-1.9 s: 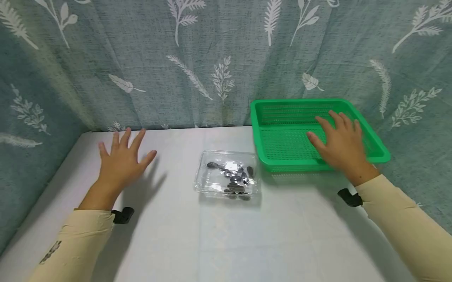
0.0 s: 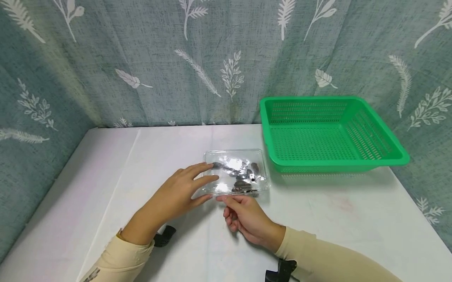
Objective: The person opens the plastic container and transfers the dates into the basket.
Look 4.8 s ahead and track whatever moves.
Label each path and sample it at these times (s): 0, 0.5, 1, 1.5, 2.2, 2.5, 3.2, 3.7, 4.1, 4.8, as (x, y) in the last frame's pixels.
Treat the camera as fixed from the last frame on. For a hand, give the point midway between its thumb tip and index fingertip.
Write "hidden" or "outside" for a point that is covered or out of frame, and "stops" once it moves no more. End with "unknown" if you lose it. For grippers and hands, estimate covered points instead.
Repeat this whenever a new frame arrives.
left hand: (209, 187) (198, 192) (197, 196) (196, 194) (196, 190) (195, 192) (191, 193) (194, 192) (192, 162) (193, 136)

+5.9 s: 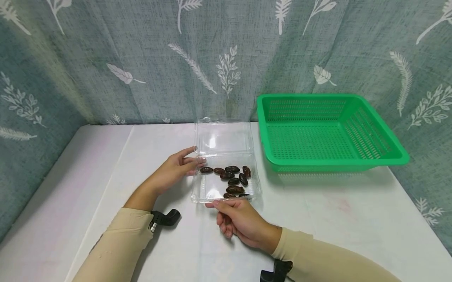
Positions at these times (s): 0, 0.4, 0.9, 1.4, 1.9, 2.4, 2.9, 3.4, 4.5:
left hand: (193, 154) (193, 157) (196, 164) stops
right hand: (204, 204) (204, 205) (202, 213) (195, 238) (210, 185) (214, 174) (214, 177) (214, 180) (214, 184)

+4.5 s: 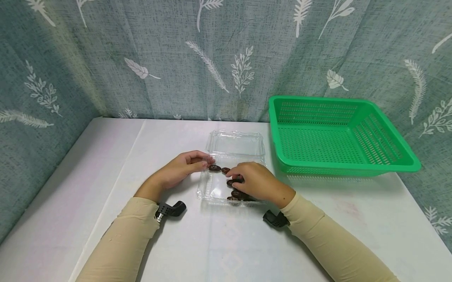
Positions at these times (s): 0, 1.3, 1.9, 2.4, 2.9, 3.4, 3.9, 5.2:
dark brown date: (234, 182) (232, 173) (238, 161) (280, 137) (297, 141) (294, 152) (294, 157) (294, 157)
right hand: (224, 181) (223, 173) (232, 163) (272, 139) (288, 141) (284, 151) (286, 150) (234, 179)

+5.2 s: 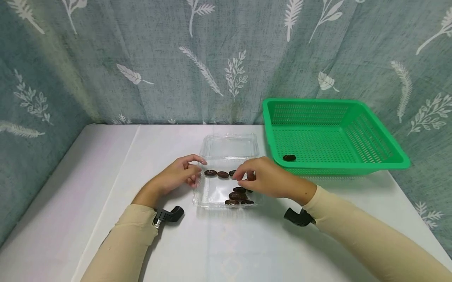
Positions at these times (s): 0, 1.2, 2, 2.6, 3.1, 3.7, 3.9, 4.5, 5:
dark brown date: (239, 190) (236, 189) (237, 182) (275, 142) (290, 141) (288, 150) stops
right hand: (231, 182) (229, 189) (230, 180) (269, 141) (285, 140) (280, 148) (281, 149) (281, 144) (266, 150)

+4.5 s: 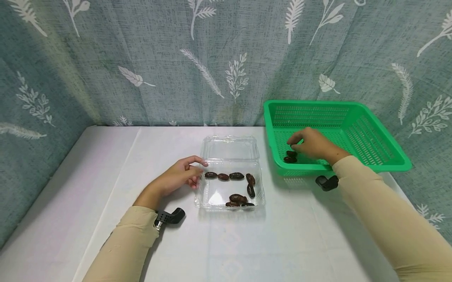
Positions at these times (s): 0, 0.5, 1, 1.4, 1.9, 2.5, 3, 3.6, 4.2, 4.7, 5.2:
dark brown date: (251, 179) (251, 179) (251, 179) (251, 179) (251, 181) (250, 182) (247, 185) (246, 187) (246, 182) (255, 176) (278, 152)
right hand: (282, 145) (267, 151) (249, 181) (243, 188) (241, 183) (239, 183) (239, 182) (239, 187) (240, 180) (250, 176) (273, 153)

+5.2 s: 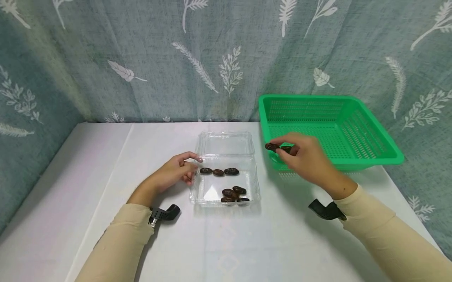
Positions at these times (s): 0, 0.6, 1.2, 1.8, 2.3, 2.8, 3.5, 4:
dark brown date: (272, 147) (293, 134) (295, 137) (296, 146) stops
right hand: (268, 149) (288, 135) (288, 137) (290, 143) (290, 145) (291, 146) (289, 136) (267, 139)

